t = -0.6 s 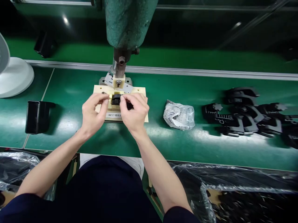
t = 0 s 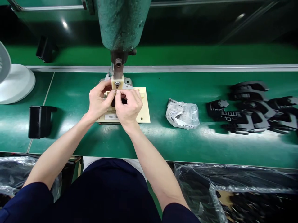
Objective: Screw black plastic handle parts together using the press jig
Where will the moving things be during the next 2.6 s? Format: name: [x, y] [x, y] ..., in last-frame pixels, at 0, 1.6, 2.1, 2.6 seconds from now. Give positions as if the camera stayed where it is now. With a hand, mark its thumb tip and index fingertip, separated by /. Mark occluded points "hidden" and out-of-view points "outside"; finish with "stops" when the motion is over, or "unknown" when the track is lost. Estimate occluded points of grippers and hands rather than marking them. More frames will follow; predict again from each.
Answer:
left hand: [117, 88]/[116, 82] [112, 92]/[114, 87] [104, 101]/[106, 93] [83, 136]/[85, 130]

